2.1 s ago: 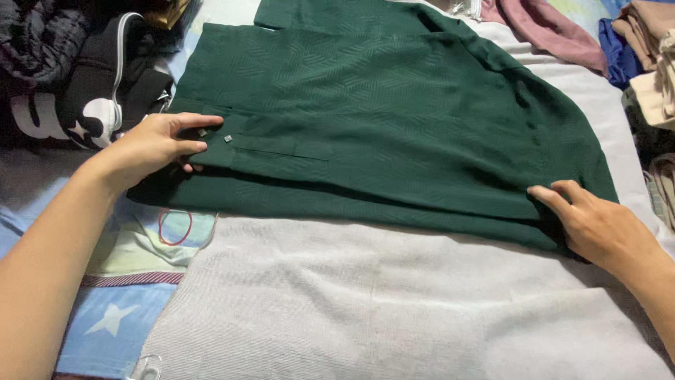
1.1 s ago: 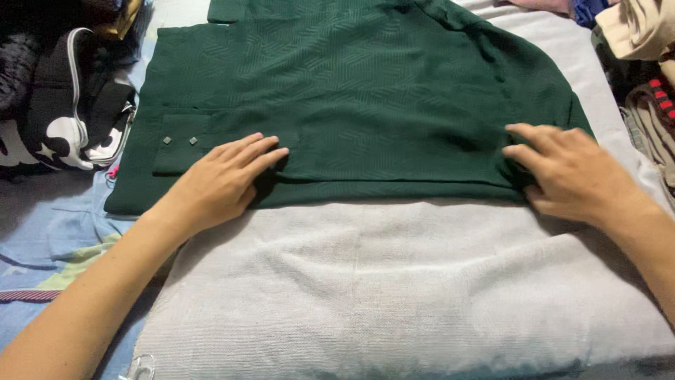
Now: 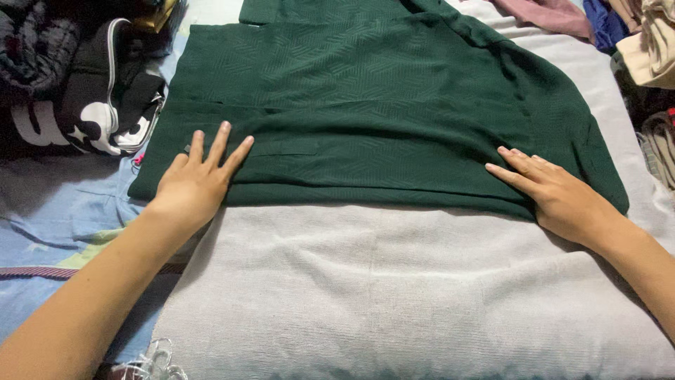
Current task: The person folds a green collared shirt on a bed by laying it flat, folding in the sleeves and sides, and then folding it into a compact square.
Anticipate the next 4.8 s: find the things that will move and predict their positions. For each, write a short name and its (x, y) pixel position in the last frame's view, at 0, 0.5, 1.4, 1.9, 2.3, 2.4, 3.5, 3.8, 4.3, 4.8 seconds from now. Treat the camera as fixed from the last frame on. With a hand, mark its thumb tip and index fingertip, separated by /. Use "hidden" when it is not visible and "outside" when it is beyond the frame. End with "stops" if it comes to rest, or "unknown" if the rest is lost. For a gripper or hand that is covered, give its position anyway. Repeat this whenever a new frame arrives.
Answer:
dark green collared shirt: (374, 116) (377, 117) (364, 115) (364, 115) (356, 116) (356, 115) (371, 138) (384, 137) (387, 163) (368, 159)
left hand: (216, 179)/(251, 132) (209, 184)/(236, 142) (227, 122)/(240, 98) (258, 72)/(254, 38) (256, 64)/(250, 40) (260, 64)/(252, 40) (245, 80)/(262, 62) (242, 83)/(260, 62) (188, 137)/(222, 112) (167, 159)/(189, 145)
right hand: (541, 194)/(489, 165) (550, 209)/(506, 173) (486, 142)/(478, 129) (368, 105)/(379, 107) (370, 103)/(380, 105) (370, 104)/(380, 105) (464, 59)/(473, 39) (522, 21)/(520, 11) (605, 119)/(616, 98) (521, 225)/(529, 191)

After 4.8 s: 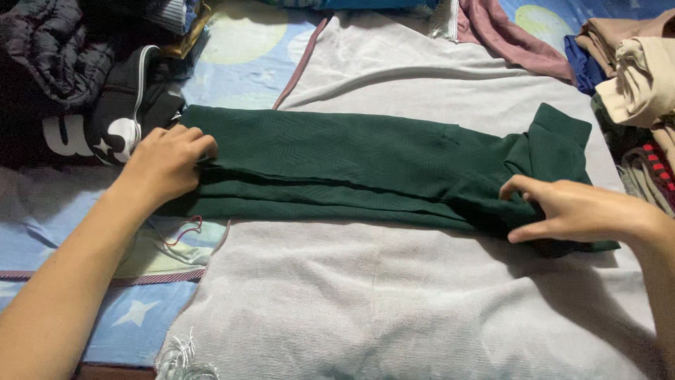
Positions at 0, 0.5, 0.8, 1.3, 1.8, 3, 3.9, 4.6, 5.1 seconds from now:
dark green collared shirt: (374, 169) (386, 166) (381, 163) (380, 172) (386, 173) (380, 157) (381, 165) (383, 172) (388, 184)
left hand: (188, 165)/(210, 154) (197, 153)/(205, 150) (202, 157)/(242, 129) (224, 177)/(245, 128) (391, 167)/(402, 136) (270, 162)/(289, 136) (204, 151)/(208, 151) (211, 125)/(218, 111) (234, 106)/(215, 114)
right hand: (514, 234)/(521, 203) (566, 216)/(575, 196) (518, 249)/(532, 233) (559, 214)/(554, 216) (539, 130)/(531, 142) (441, 190)/(447, 159) (483, 203)/(462, 190) (510, 119)/(515, 113) (510, 134)/(526, 154)

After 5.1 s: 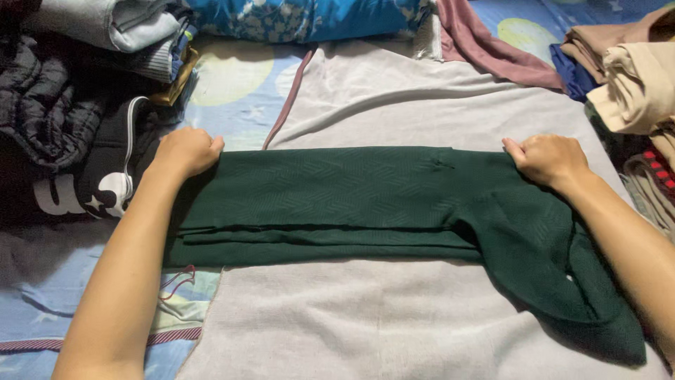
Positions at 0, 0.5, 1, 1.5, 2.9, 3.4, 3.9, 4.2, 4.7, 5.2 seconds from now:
dark green collared shirt: (385, 204) (366, 159) (368, 154) (368, 154) (381, 155) (372, 159) (367, 155) (382, 169) (363, 157) (371, 160)
left hand: (222, 139)/(204, 147) (205, 75)/(194, 100) (275, 125)/(268, 108) (287, 144)/(287, 119) (382, 191)/(389, 172) (335, 235)/(329, 216) (323, 193)/(309, 179) (265, 162)/(263, 158) (215, 144)/(194, 107) (203, 150)/(179, 117)
right hand: (506, 145)/(524, 162) (505, 82)/(516, 100) (462, 139)/(455, 114) (463, 195)/(454, 167) (515, 152)/(502, 153) (491, 200)/(496, 182) (499, 183)/(495, 180) (479, 149)/(483, 145) (458, 120)/(470, 115) (459, 118)/(479, 118)

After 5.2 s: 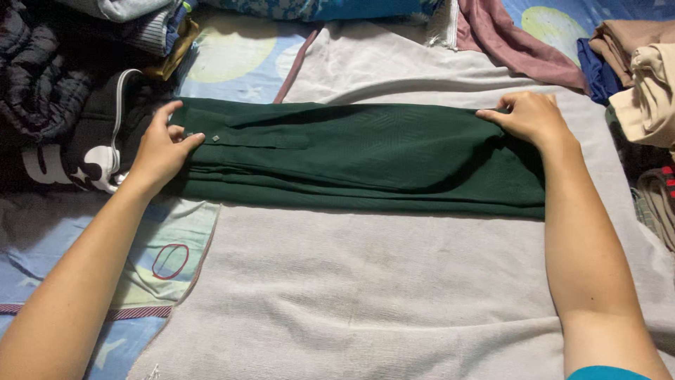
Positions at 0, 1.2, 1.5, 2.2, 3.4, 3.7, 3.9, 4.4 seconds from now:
dark green collared shirt: (380, 156) (389, 152) (389, 152) (390, 151) (382, 158) (382, 159) (395, 160) (401, 158)
left hand: (202, 138)/(179, 102) (213, 135)/(200, 108) (215, 138)/(185, 110) (207, 139)/(165, 109) (193, 135)/(187, 94) (211, 128)/(194, 79) (244, 143)/(217, 94) (234, 145)/(232, 127)
right hand: (479, 117)/(501, 118) (471, 132)/(489, 96) (506, 130)/(528, 91) (368, 163)/(356, 131) (366, 162)/(354, 130) (278, 123)/(272, 107) (266, 134)/(252, 120) (274, 130)/(266, 128)

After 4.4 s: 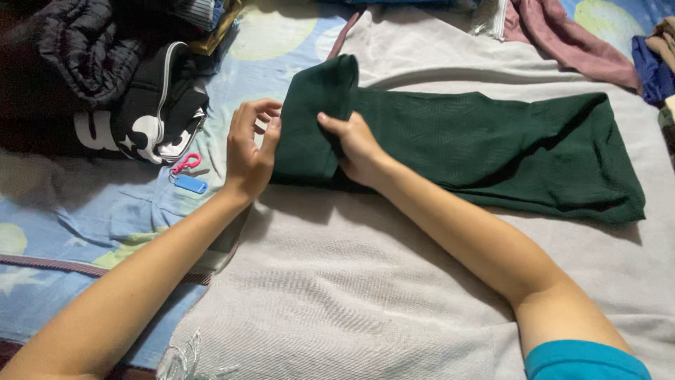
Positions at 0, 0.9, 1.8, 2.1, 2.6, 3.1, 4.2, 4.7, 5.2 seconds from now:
dark green collared shirt: (443, 148) (513, 134) (569, 125) (578, 126) (578, 126) (578, 126) (490, 117) (482, 113) (462, 156)
left hand: (281, 124)/(279, 108) (465, 131)/(456, 118) (485, 153)/(487, 119) (483, 152)/(477, 114) (471, 150)/(474, 114) (425, 149)/(480, 120) (401, 77)/(396, 81) (366, 43)/(381, 54) (391, 85)/(390, 78)
right hand: (319, 113)/(310, 111) (573, 106)/(564, 114) (617, 115)/(611, 82) (618, 117)/(650, 83) (547, 120)/(553, 95) (549, 125)/(551, 99) (508, 192)/(502, 127) (635, 89)/(630, 74) (590, 153)/(547, 113)

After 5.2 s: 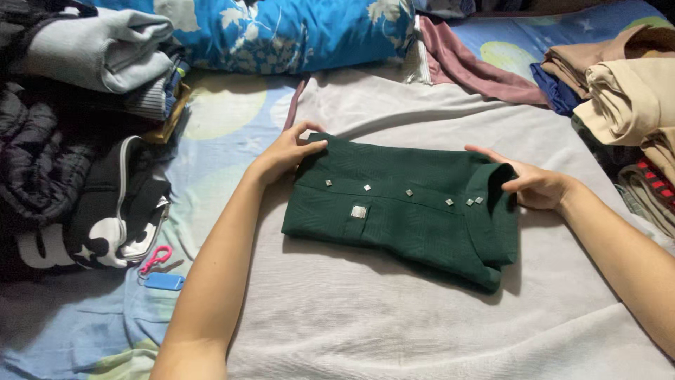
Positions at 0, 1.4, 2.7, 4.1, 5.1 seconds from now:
dark green collared shirt: (401, 206) (359, 166) (371, 233) (372, 254) (374, 258)
left hand: (325, 144)/(323, 136) (301, 158)/(286, 163) (313, 284)/(332, 230) (314, 176)/(311, 165) (315, 174)/(306, 136)
right hand: (510, 185)/(468, 149) (381, 131)/(378, 111) (421, 274)/(393, 240) (432, 279)/(393, 250) (424, 298)/(382, 277)

